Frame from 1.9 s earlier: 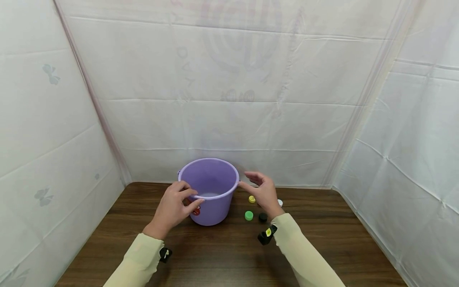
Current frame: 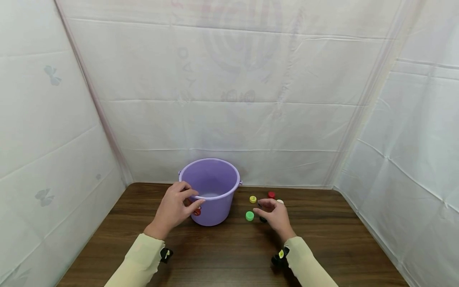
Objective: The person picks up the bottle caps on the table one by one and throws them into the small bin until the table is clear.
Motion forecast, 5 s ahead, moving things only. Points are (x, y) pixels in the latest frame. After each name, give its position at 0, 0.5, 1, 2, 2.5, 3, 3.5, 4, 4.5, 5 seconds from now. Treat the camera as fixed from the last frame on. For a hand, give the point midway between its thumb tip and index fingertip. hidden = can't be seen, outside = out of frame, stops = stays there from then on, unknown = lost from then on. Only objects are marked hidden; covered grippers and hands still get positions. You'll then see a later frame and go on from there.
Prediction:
black bottle cap: (263, 218) (263, 218) (263, 218) (263, 218) (263, 218) (263, 216) (264, 214) (265, 211) (264, 209) (264, 206)
right hand: (251, 207) (254, 211) (255, 214) (256, 218) (256, 219) (257, 218) (258, 215) (258, 213) (258, 210) (256, 208)

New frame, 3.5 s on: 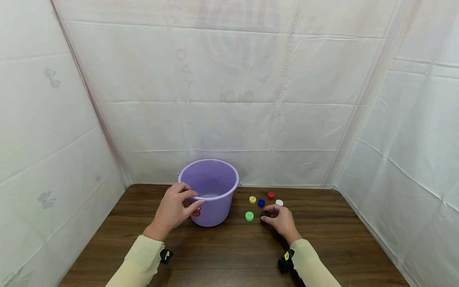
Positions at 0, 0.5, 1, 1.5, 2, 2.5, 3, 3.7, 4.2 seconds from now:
black bottle cap: (264, 214) (264, 211) (263, 209) (263, 206) (261, 202) (257, 195) (255, 192) (252, 189) (249, 188)
right hand: (258, 215) (257, 213) (257, 210) (256, 208) (253, 202) (250, 196) (247, 193) (245, 190) (241, 189)

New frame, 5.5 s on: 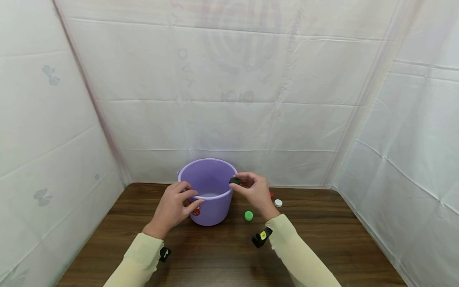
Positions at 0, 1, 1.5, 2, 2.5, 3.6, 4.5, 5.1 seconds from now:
black bottle cap: (235, 181) (224, 177) (224, 175) (223, 173) (222, 173) hidden hidden hidden
right hand: (227, 182) (215, 177) (215, 175) (214, 174) (214, 174) (220, 173) (232, 181) (238, 189)

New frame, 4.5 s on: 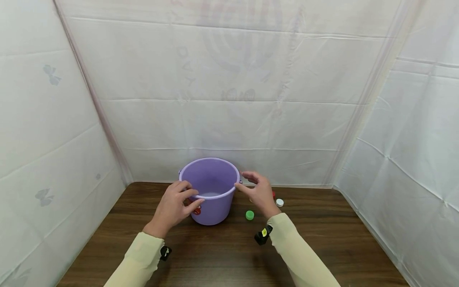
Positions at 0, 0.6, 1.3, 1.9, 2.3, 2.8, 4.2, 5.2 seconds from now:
right hand: (233, 180) (238, 188) (241, 200) (243, 209) (243, 212) stops

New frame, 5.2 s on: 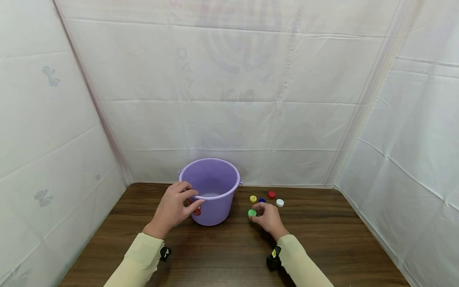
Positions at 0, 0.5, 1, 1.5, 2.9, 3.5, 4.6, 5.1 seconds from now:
green bottle cap: (252, 214) (252, 211) (251, 209) (252, 206) (247, 189) (240, 182) (228, 177) (224, 175)
right hand: (245, 214) (245, 213) (245, 211) (244, 208) (240, 191) (233, 183) (220, 178) (216, 177)

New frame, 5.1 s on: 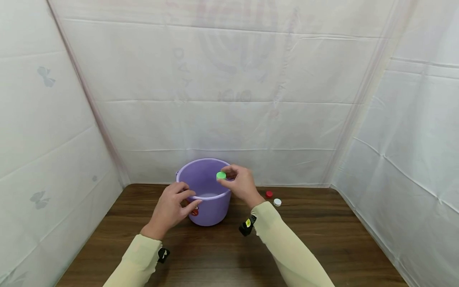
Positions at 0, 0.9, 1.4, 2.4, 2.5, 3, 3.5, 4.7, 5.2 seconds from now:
right hand: (214, 177) (211, 177) (213, 175) (228, 176) (229, 176) (239, 180) (247, 187) (265, 199) (270, 200)

